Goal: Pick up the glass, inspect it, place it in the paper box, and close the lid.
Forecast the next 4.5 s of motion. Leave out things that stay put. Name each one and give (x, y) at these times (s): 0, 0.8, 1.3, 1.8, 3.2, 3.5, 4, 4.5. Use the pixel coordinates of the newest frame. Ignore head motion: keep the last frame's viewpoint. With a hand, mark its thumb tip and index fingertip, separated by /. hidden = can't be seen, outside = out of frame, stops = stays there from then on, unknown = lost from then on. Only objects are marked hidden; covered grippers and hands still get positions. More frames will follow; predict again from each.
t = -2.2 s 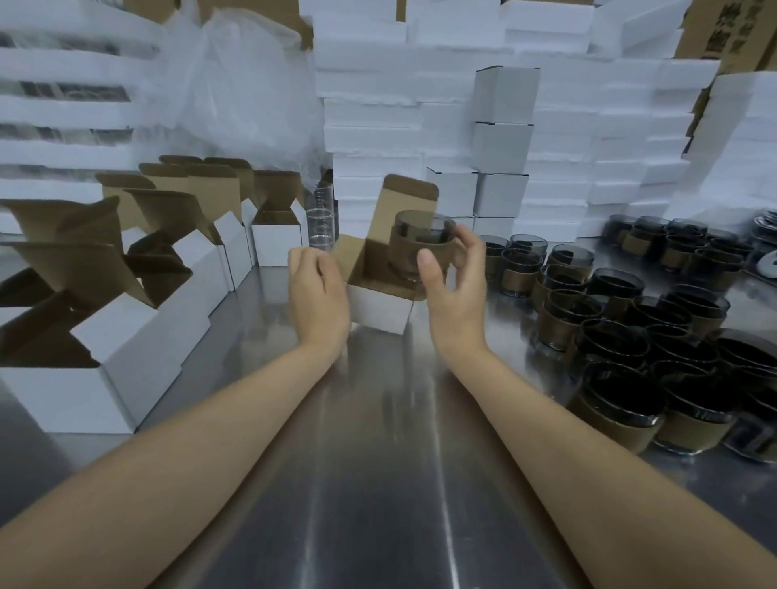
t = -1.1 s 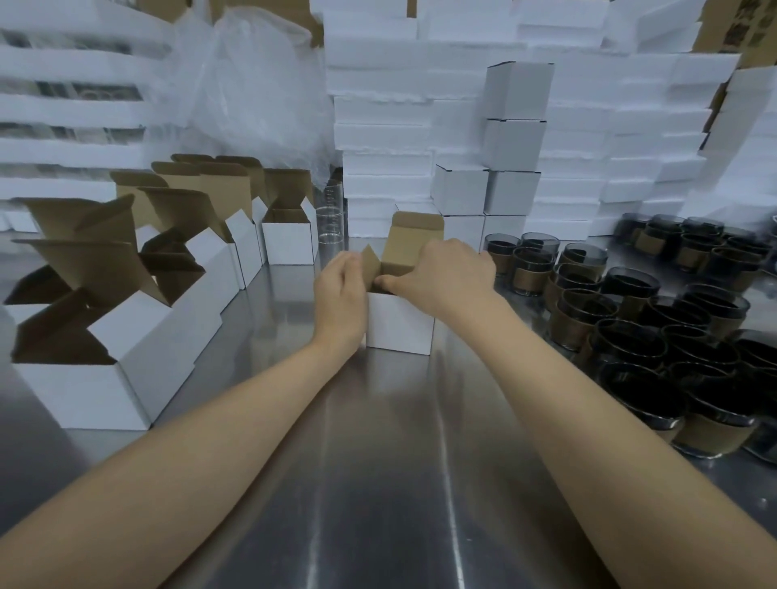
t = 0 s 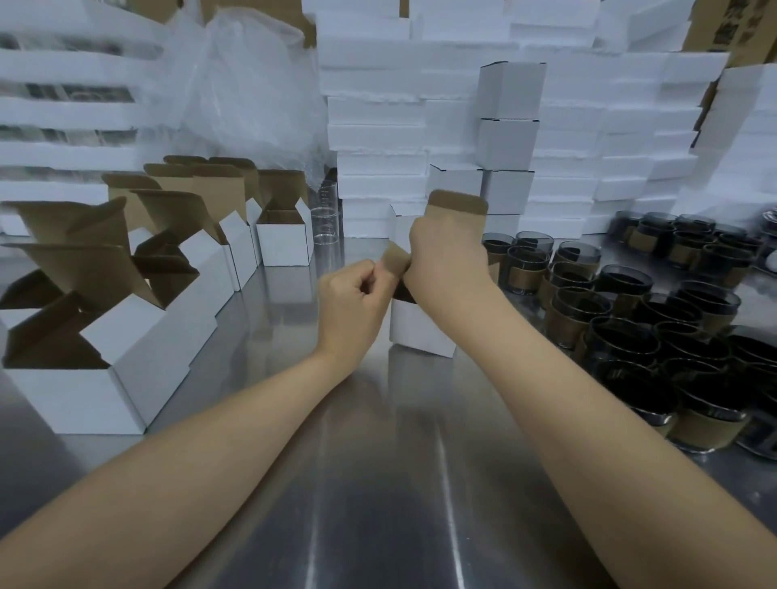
white paper box: (425, 313) (417, 312) (406, 306) (400, 303) (400, 305) (403, 284) (386, 235) (409, 185)
left hand: (382, 260)/(365, 300) (371, 260)/(364, 299) (360, 257)/(352, 296) (380, 250)/(392, 260) (393, 277)/(398, 262) (414, 292)/(388, 259) (395, 247)/(357, 224) (415, 189)/(382, 178)
right hand: (432, 255)/(423, 255) (432, 253)/(437, 253) (453, 215)/(457, 202) (425, 259)/(413, 254) (402, 280)/(391, 271) (414, 262)/(429, 255) (412, 269)/(414, 253) (401, 291)/(386, 287)

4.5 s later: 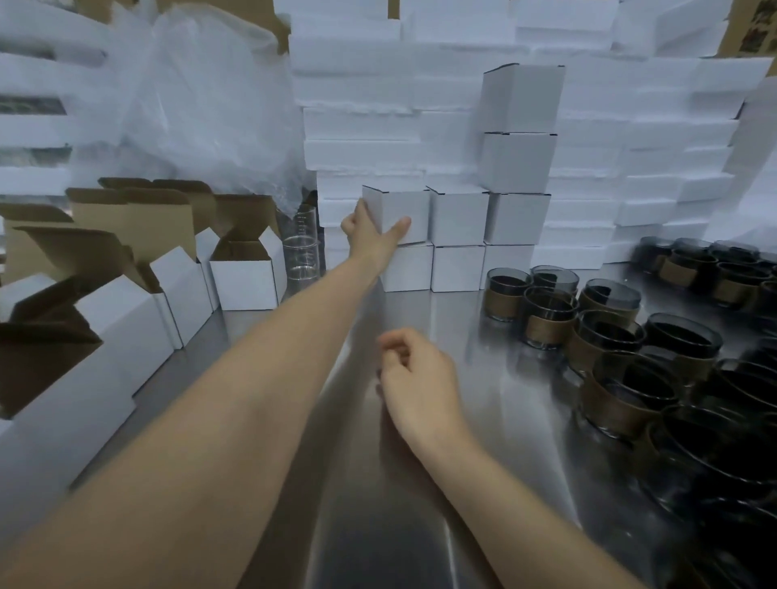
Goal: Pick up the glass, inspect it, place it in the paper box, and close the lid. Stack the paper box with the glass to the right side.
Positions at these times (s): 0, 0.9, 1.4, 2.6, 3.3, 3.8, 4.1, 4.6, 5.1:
white paper box: (112, 322) (112, 322) (112, 322) (135, 334) (362, 346) (367, 349) (380, 352) (383, 363) (385, 372)
left hand: (407, 215)/(368, 202) (397, 253)/(370, 226) (304, 326)/(320, 307) (168, 279)/(191, 236) (353, 314)/(366, 303) (304, 309)/(328, 299) (333, 310)/(343, 351) (337, 316)/(351, 280) (398, 353)/(357, 304)
right hand: (388, 353)/(369, 345) (382, 358)/(363, 359) (404, 366)/(373, 372) (387, 361)/(360, 358) (360, 359)/(385, 288) (427, 321)/(423, 287) (404, 315)/(397, 303) (398, 329)/(397, 318) (399, 322)/(407, 303)

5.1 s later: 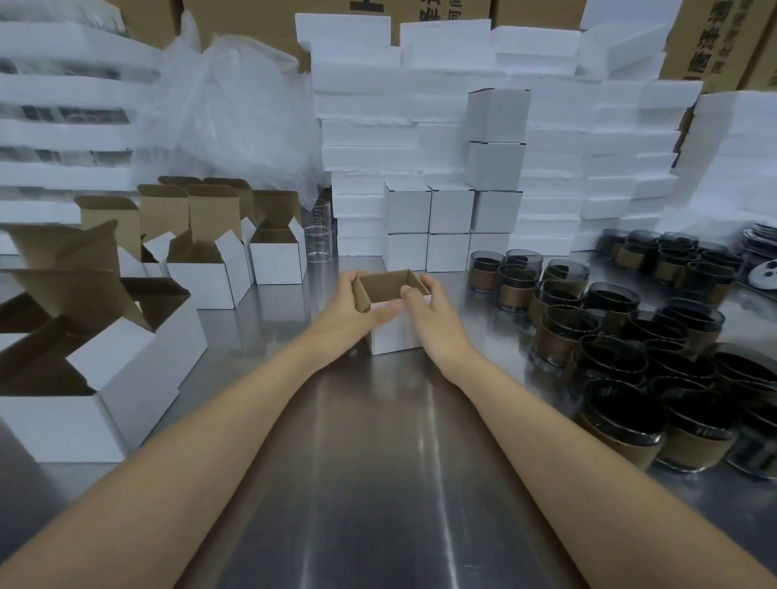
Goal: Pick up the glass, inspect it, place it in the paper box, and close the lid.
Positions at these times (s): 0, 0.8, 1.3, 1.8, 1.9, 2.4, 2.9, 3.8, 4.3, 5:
white paper box: (393, 313) (383, 280) (351, 291) stops
smoky glass with brown sleeve: (565, 336) (565, 336) (565, 336) (570, 338) (567, 338) (378, 245) (405, 261) (407, 255) (411, 254) (403, 259)
left hand: (402, 301)/(371, 273) (402, 310)/(365, 238) (374, 269)/(339, 242) (543, 340)/(574, 305) (548, 331)/(557, 318) (358, 265)/(359, 260) (387, 266)/(388, 253) (414, 270)/(385, 229) (407, 269)/(374, 234) (429, 284)/(373, 221)
right hand: (402, 284)/(408, 273) (391, 322)/(417, 247) (423, 317)/(432, 269) unknown

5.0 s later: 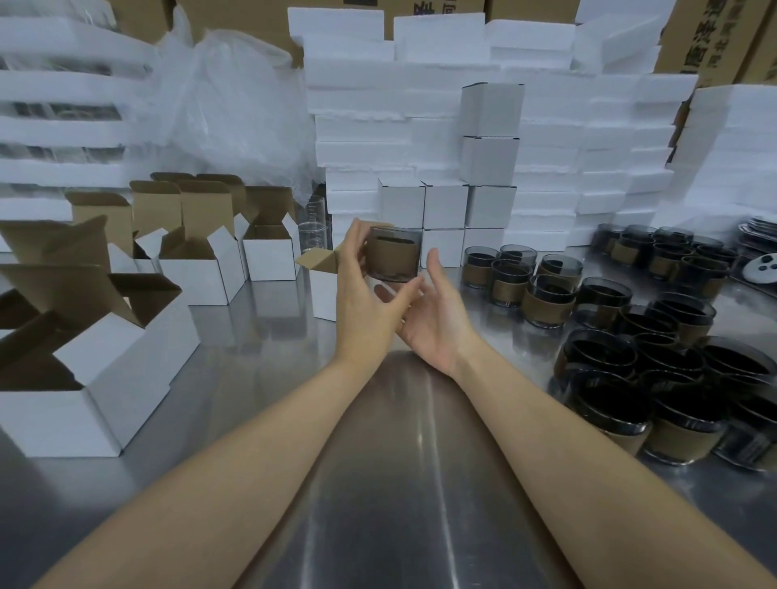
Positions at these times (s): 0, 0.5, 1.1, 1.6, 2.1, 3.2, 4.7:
white paper box: (327, 285) (327, 285) (327, 285) (327, 285) (327, 285) (396, 299) (392, 310)
smoky glass with brown sleeve: (393, 254) (393, 257) (393, 255) (391, 267) (395, 261) (396, 237) (394, 289)
left hand: (420, 278)/(363, 216) (407, 287)/(366, 215) (421, 288)/(381, 229) (364, 249)/(391, 268) (309, 259)/(311, 240) (368, 266)/(363, 252) (376, 275)/(384, 263)
right hand: (426, 250)/(384, 263) (402, 277)/(390, 251) (415, 302)/(407, 245) (420, 253)/(381, 263) (425, 256)/(405, 265) (419, 216)/(411, 211) (413, 282)/(399, 256)

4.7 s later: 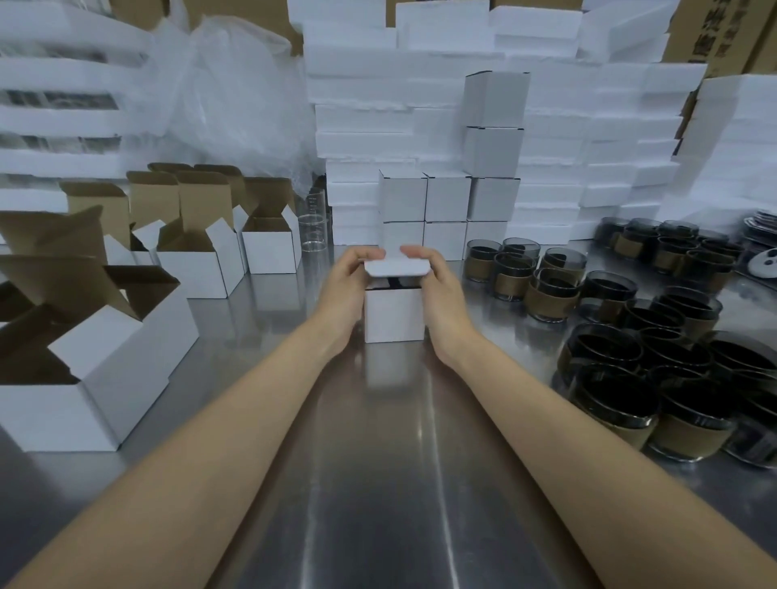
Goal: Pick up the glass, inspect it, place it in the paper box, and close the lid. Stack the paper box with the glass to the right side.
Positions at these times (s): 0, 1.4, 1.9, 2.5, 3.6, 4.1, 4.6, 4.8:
white paper box: (395, 304) (397, 285) (397, 133) (404, 150) stops
white paper box: (158, 306) (158, 306) (158, 306) (158, 306) (150, 292) (340, 278) (379, 282) (391, 268)
left hand: (377, 268)/(386, 256) (411, 311)/(380, 262) (410, 150)/(349, 124) (395, 183)/(377, 159) (253, 277)/(235, 296) (409, 305)/(401, 306) (416, 311)/(403, 328) (400, 289)/(408, 280)
right hand: (416, 275)/(401, 249) (437, 261)/(432, 247) (414, 287)/(401, 270) (401, 302)/(382, 293) (397, 307)/(376, 306) (404, 264)/(397, 250) (401, 266)/(405, 247) (422, 266)/(409, 267)

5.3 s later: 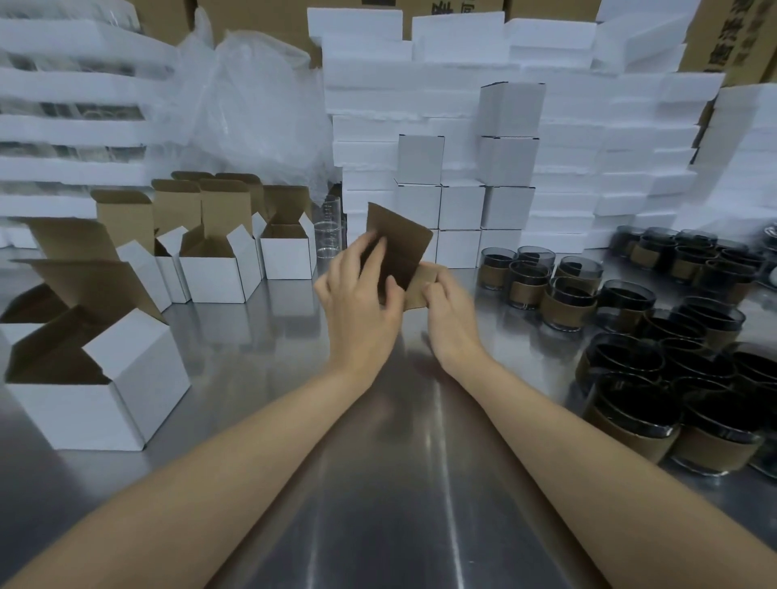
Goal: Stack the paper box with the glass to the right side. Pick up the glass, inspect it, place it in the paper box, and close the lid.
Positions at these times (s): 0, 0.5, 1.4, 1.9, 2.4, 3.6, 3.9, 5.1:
white paper box: (398, 282) (401, 292) (401, 302) stops
smoky glass with brown sleeve: (631, 417) (631, 417) (631, 417) (643, 421) (414, 262) (403, 262) (411, 248) (415, 265)
left hand: (385, 278)/(383, 240) (344, 268)/(342, 248) (472, 269)/(486, 252) (631, 422)/(630, 404) (385, 268)/(395, 264) (382, 291)/(373, 230) (401, 278)/(376, 228) (400, 297)/(394, 226)
right hand: (428, 285)/(408, 271) (454, 275)/(444, 247) (429, 288)/(418, 290) unknown

